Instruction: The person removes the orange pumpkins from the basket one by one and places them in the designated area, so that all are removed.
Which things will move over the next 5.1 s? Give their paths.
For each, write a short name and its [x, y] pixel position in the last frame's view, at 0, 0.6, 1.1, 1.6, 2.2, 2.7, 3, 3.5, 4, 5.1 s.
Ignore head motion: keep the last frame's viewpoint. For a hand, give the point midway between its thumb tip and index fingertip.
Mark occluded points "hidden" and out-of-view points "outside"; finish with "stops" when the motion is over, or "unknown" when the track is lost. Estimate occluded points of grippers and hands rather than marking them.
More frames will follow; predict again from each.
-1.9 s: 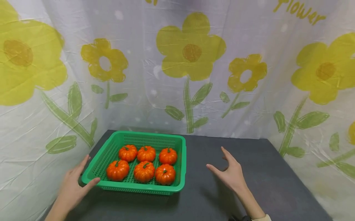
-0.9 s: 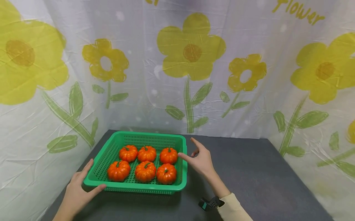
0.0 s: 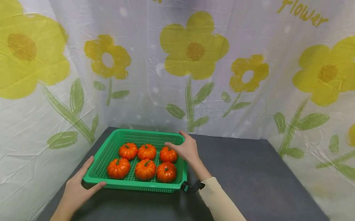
small orange pumpkin: [169, 155] [169, 155] [169, 155] [167, 154] [167, 155] [166, 154] [167, 153] [165, 149] [166, 146] [163, 153]
right hand: [170, 136] [163, 138] [160, 151] [161, 156] [162, 157] [162, 157] [162, 155] [161, 154] [165, 145] [161, 150]

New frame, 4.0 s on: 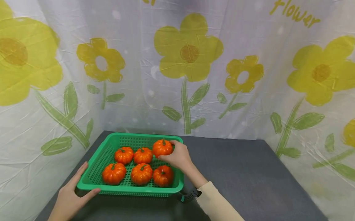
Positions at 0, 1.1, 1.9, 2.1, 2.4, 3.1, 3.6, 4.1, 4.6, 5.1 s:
small orange pumpkin: [163, 149] [159, 156] [160, 156] [160, 157] [159, 157] [160, 152] [168, 148] [184, 149] [207, 148] [225, 147]
right hand: [161, 148] [157, 153] [157, 153] [156, 156] [156, 163] [157, 153] [167, 147] [185, 149] [206, 148] [226, 147]

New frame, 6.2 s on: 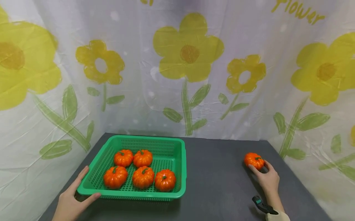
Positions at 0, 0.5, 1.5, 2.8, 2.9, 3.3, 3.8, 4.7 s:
right hand: [254, 163] [253, 163] [253, 161] [213, 144] [208, 143] [189, 139] [177, 137] [152, 134]

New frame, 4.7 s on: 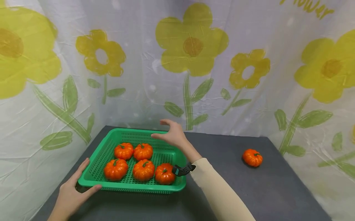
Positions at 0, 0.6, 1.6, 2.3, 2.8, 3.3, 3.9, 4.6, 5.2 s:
small orange pumpkin: [143, 152] [143, 152] [143, 152] [143, 152] [143, 152] [143, 152] [143, 149] [148, 150] [157, 151]
right hand: [153, 128] [142, 136] [144, 149] [144, 151] [144, 151] [143, 151] [144, 148] [150, 149] [159, 151]

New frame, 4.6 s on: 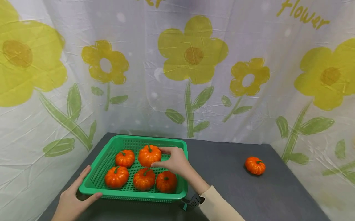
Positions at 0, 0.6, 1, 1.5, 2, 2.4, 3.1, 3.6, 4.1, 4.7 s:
small orange pumpkin: [150, 156] [159, 157] [171, 157] [187, 157] [200, 156] [207, 156] [226, 161] [234, 166] [237, 166] [238, 166]
right hand: [151, 156] [160, 157] [173, 158] [188, 159] [200, 159] [208, 158] [226, 164] [235, 169] [238, 169] [238, 169]

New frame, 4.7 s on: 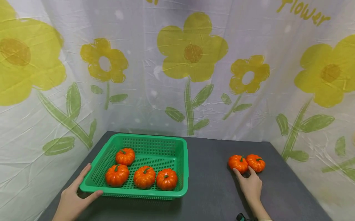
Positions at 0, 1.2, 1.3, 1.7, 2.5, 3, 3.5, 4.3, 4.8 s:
right hand: [238, 167] [238, 165] [237, 162] [227, 158] [200, 151] [183, 144] [170, 141] [152, 139] [145, 136]

